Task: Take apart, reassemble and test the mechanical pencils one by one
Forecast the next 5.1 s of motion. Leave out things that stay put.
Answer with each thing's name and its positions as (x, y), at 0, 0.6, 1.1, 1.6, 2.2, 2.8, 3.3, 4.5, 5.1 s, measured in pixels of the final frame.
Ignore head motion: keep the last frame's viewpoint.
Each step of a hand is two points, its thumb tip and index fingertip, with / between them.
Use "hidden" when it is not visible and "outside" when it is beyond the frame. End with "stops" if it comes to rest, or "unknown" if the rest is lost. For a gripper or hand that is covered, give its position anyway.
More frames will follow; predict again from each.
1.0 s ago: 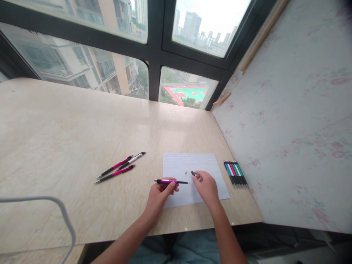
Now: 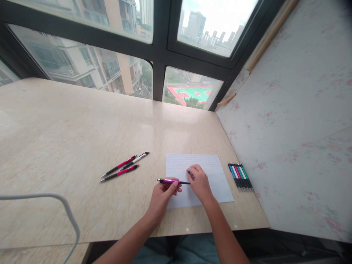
purple pencil barrel: (169, 181) (168, 182) (174, 185) (173, 185) (174, 185) (175, 186) (174, 185) stops
black lower barrel tube: (185, 183) (185, 183) (191, 189) (190, 189) (190, 189) (192, 190) (192, 189) (192, 189) (198, 187)
left hand: (177, 182)/(178, 181) (178, 182)/(178, 181) (183, 188)/(183, 187) (181, 186)/(182, 186) (181, 187)/(183, 187) (183, 188)/(184, 188) (181, 187)/(183, 187) (183, 187)/(183, 185) (180, 185)/(181, 184)
right hand: (190, 174)/(185, 173) (192, 172)/(187, 169) (194, 185)/(194, 196) (195, 186)/(195, 197) (194, 188)/(193, 198) (193, 192)/(194, 190) (194, 190)/(193, 187) (196, 189)/(194, 194) (204, 189)/(202, 188)

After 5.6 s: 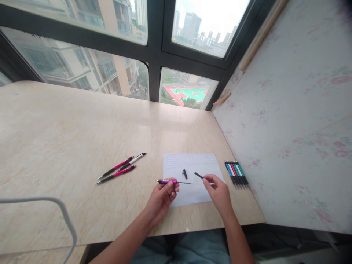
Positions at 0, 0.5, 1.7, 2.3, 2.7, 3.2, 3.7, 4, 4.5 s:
purple pencil barrel: (168, 182) (169, 182) (172, 184) (173, 185) (173, 184) (175, 185) (176, 185) (174, 182) (175, 185)
black lower barrel tube: (200, 176) (189, 175) stops
thin black refill: (183, 183) (184, 184) (187, 185) (188, 188) (199, 186) (192, 177) stops
left hand: (174, 183)/(175, 181) (175, 183)/(177, 183) (178, 185)/(179, 183) (180, 188)/(181, 185) (178, 185)/(179, 183) (181, 188)/(179, 187) (181, 188)/(181, 187) (179, 185)/(178, 184) (180, 187)/(179, 185)
right hand: (204, 180)/(203, 180) (196, 175)/(194, 178) (197, 178)/(195, 178) (192, 189)/(189, 190) (205, 190)/(202, 192) (194, 181)/(192, 182) (185, 187)/(181, 188) stops

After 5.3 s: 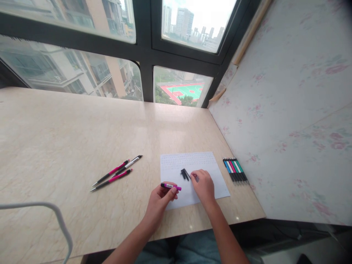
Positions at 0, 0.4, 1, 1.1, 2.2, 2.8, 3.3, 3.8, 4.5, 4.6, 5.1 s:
purple pencil barrel: (171, 187) (173, 188) (194, 176) stops
left hand: (176, 189)/(176, 187) (178, 190)/(178, 191) (182, 196)/(181, 195) (182, 195)/(181, 194) (182, 197)/(182, 206) (176, 195)/(178, 197) (173, 194)/(175, 195) (174, 195)/(176, 198) (176, 202)/(179, 205) (177, 203)/(180, 206) (177, 201)/(177, 210)
right hand: (193, 175)/(191, 177) (187, 191)/(182, 189) (198, 184)/(196, 183) (200, 182)/(198, 182) (184, 200)/(187, 214) (185, 199)/(180, 200) (199, 178)/(199, 175) (204, 182)/(201, 185) stops

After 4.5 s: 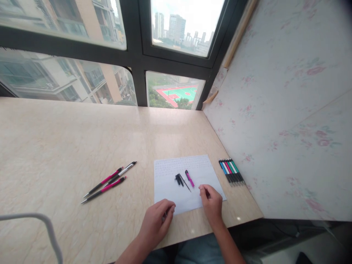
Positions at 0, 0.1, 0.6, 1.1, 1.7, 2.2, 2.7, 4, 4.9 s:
purple pencil barrel: (190, 178) (190, 178) (190, 178) (190, 178) (190, 178) (190, 178) (189, 180) (162, 193) (159, 191)
left hand: (172, 210)/(176, 212) (173, 210)/(176, 213) (173, 208)/(173, 218) (174, 209)/(174, 218) (174, 209)/(174, 218) (174, 209)/(174, 219) (173, 210)/(176, 215) (165, 194)/(167, 193) (162, 193)/(164, 192)
right hand: (202, 187)/(199, 191) (201, 188)/(199, 191) (202, 188)/(199, 192) (203, 188)/(199, 192) (203, 187)/(200, 191) (201, 188)/(199, 182) (192, 184)/(193, 185) (187, 179)/(183, 182) (186, 180)/(184, 184)

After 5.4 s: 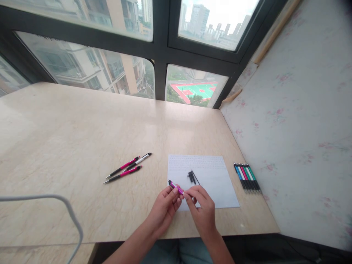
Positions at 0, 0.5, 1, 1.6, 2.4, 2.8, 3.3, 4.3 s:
purple pencil barrel: (176, 187) (173, 184) (172, 183) (170, 182) (171, 183) (171, 182) stops
thin black refill: (197, 179) (197, 179) (203, 178) (191, 191) (185, 190) (185, 188) (185, 191) (184, 188)
left hand: (178, 189)/(179, 189) (176, 186)/(175, 184) (174, 186)/(174, 183) (174, 185)/(174, 183) (175, 186)/(174, 183) (174, 184)/(173, 181) stops
right hand: (187, 193)/(183, 195) (204, 186)/(203, 184) (208, 184)/(205, 188) (202, 196)/(197, 196) (205, 186)/(198, 188) (200, 182)/(193, 171) (198, 180)/(192, 176) (201, 195)/(198, 195)

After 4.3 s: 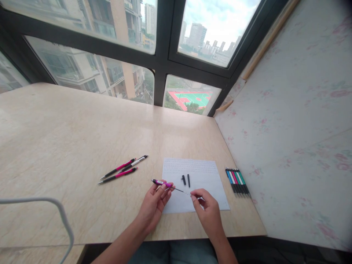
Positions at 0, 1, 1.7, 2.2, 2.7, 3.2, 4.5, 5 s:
purple pencil barrel: (163, 184) (167, 189) (168, 189) (165, 187) (165, 187) (164, 186) (168, 191) (168, 191)
black lower barrel tube: (189, 180) (189, 180) (189, 180) (189, 180) (192, 178) (197, 196) (189, 198) (186, 196)
thin black refill: (178, 190) (183, 193) (182, 196) (181, 192) (181, 192) (180, 189) hidden hidden
left hand: (167, 186)/(165, 183) (172, 191)/(170, 189) (171, 190)/(171, 188) (169, 189)/(169, 187) (169, 188)/(169, 186) (168, 187)/(167, 185) (173, 193)/(171, 189) (174, 193)/(172, 189)
right hand: (194, 196)/(190, 197) (189, 196)/(186, 195) (187, 199)/(185, 199) (193, 184)/(192, 182) (194, 180)/(193, 182) (199, 198)/(197, 197) (186, 197)/(183, 196) (187, 197)/(186, 190)

